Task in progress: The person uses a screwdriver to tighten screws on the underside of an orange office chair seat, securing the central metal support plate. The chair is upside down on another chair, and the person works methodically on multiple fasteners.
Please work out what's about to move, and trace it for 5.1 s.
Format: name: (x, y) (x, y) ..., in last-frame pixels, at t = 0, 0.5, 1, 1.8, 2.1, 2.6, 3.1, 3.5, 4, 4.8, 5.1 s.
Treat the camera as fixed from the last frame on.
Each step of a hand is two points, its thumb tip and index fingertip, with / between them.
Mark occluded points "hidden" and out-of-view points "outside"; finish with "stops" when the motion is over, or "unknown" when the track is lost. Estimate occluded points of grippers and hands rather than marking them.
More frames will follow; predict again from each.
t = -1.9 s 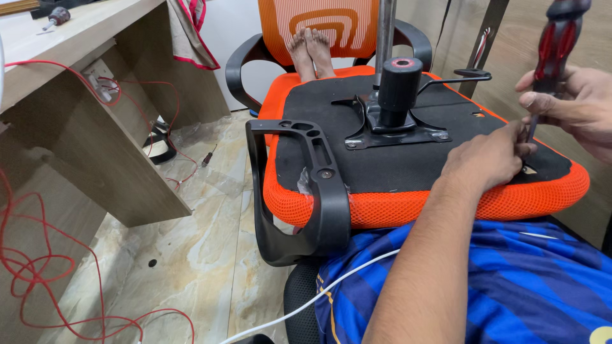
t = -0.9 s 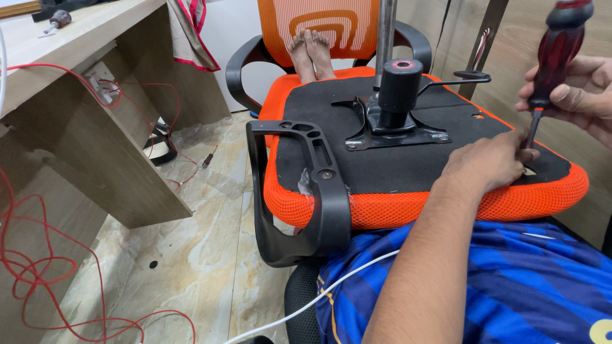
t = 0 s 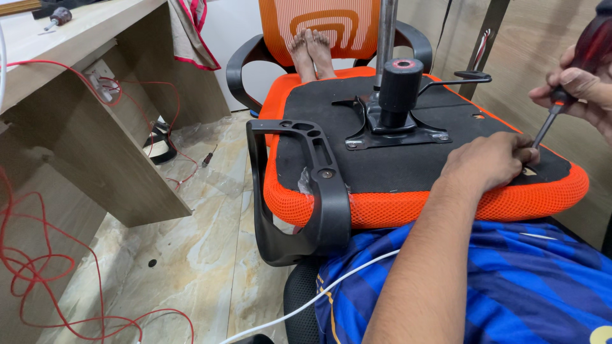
red and black screwdriver: (578, 73) (579, 75) (572, 70) (595, 93) (450, 101) (437, 114) (439, 118) (438, 119) (441, 117) (514, 107) (507, 104)
left hand: (533, 156)/(536, 146) (517, 160)/(531, 148) (530, 154)/(533, 157) (511, 140)/(517, 147) (484, 139)/(475, 142) (371, 115)/(364, 116) (327, 139)/(297, 135) (324, 139)/(289, 133) (293, 134)/(264, 147) (289, 145)/(275, 164) (289, 149)/(278, 167)
right hand: (566, 73)/(568, 67) (591, 61)/(565, 62) (567, 66)/(556, 63) (538, 65)/(530, 67) (435, 123)/(431, 116) (426, 133)/(436, 130) (427, 135)/(439, 125) (426, 136)/(437, 127) (426, 134)/(437, 128) (495, 123)/(495, 120) (490, 120)/(490, 115)

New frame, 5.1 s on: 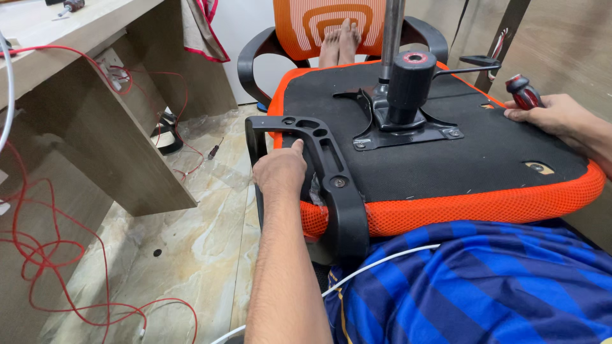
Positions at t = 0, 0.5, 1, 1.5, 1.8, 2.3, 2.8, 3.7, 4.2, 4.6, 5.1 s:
red and black screwdriver: (529, 99) (519, 96) (532, 100) (529, 107) (524, 108) (461, 115) (457, 115) (535, 53) (483, 56) (486, 49) (480, 52)
left hand: (300, 144)/(288, 162) (289, 150)/(277, 167) (291, 147)/(277, 178) (293, 144)/(277, 173) (292, 144)/(275, 171) (288, 147)/(269, 161) (362, 97)/(359, 102) (440, 114)/(441, 114) (440, 111)/(435, 116) (445, 121)/(441, 119) (444, 122)/(439, 120)
right hand: (509, 116)/(510, 111) (498, 113)/(501, 110) (508, 117)/(511, 116) (508, 122)/(510, 123) (505, 123)/(523, 121) (452, 126)/(453, 113) (451, 126)/(449, 106) (527, 40)/(527, 39) (477, 51)/(469, 47) (480, 49)/(471, 39) (474, 62)/(469, 46)

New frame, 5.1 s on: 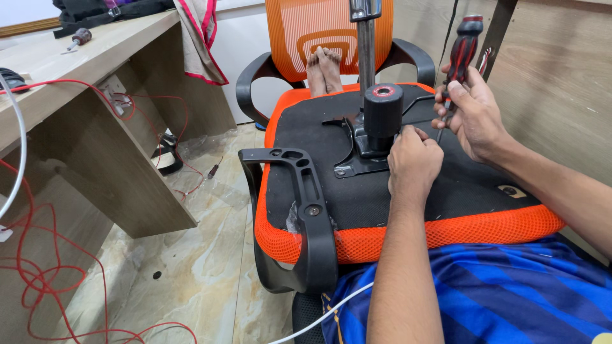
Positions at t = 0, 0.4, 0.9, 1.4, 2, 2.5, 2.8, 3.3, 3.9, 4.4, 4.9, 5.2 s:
red and black screwdriver: (456, 76) (452, 79) (447, 80) (451, 76) (447, 79) (447, 79) (451, 77) (446, 80) (442, 78) (434, 84) (438, 80) (444, 79)
left hand: (427, 142)/(423, 140) (416, 142)/(420, 143) (414, 143)/(419, 142) (413, 137)/(419, 139) (425, 144)/(425, 147) (428, 137)/(427, 135) (433, 139)/(433, 137) stops
right hand: (450, 86)/(445, 70) (449, 81)/(442, 68) (444, 84)/(435, 71) (449, 80)/(439, 66) (437, 91)/(446, 65) (442, 88)/(442, 67) (448, 85)/(448, 64) (443, 88)/(441, 67) (446, 73)/(433, 77) (441, 69)/(422, 81) (428, 83)/(430, 73) (446, 70)/(432, 76)

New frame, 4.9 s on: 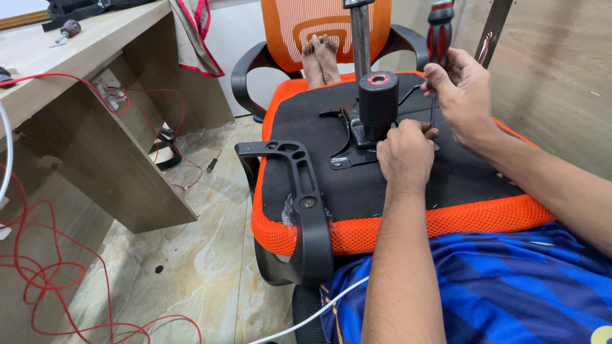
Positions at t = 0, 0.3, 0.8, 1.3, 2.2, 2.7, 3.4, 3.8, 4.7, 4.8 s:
left hand: (434, 131)/(429, 133) (436, 129)/(433, 129) (439, 134)/(432, 133) (436, 132)/(430, 135) (436, 131)/(430, 132) (437, 131)/(431, 132) (437, 132)/(428, 133) (438, 132)/(433, 134) (423, 124)/(424, 120) (421, 122)/(423, 117)
right hand: (427, 68)/(429, 58) (445, 54)/(431, 61) (450, 53)/(434, 83) (454, 52)/(437, 60) (432, 62)/(432, 53) (447, 61)/(442, 52) (431, 74)/(434, 61) (440, 68)/(429, 62) (437, 73)/(436, 60) (436, 71)/(430, 60)

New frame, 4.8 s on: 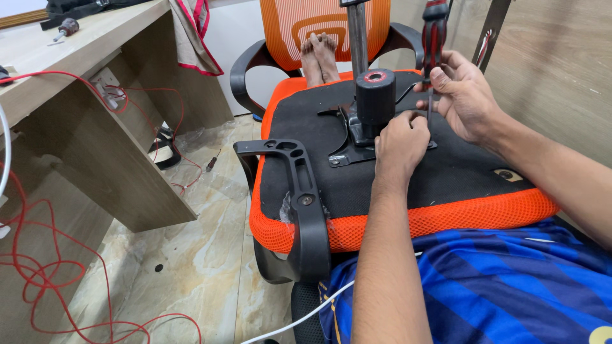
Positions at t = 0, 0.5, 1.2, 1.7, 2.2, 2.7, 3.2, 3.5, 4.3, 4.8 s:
left hand: (418, 119)/(420, 114) (429, 141)/(423, 136) (428, 144)/(416, 133) (427, 131)/(419, 130) (435, 130)/(426, 133) (439, 131)/(423, 131) (437, 128)/(429, 130) stops
right hand: (433, 67)/(427, 57) (421, 74)/(431, 56) (431, 67)/(431, 55) (440, 62)/(422, 62) (438, 62)/(442, 51) (431, 70)/(426, 58) (430, 72)/(427, 57) (421, 76)/(426, 61) (436, 69)/(428, 59) (437, 73)/(444, 53)

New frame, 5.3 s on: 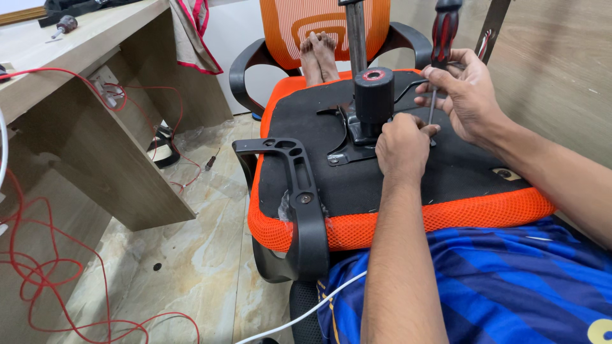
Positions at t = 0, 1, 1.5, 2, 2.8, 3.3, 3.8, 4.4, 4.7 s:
left hand: (438, 128)/(427, 132) (438, 131)/(422, 132) (438, 129)/(423, 131) (441, 128)/(426, 130) (438, 124)/(429, 127) (438, 125)/(429, 132) (436, 121)/(431, 121) stops
right hand: (431, 73)/(438, 57) (426, 77)/(434, 58) (419, 83)/(423, 65) (422, 76)/(422, 66) (427, 72)/(421, 65) (429, 70)/(422, 65) (436, 70)/(431, 57) (431, 70)/(425, 62) (435, 64)/(428, 61)

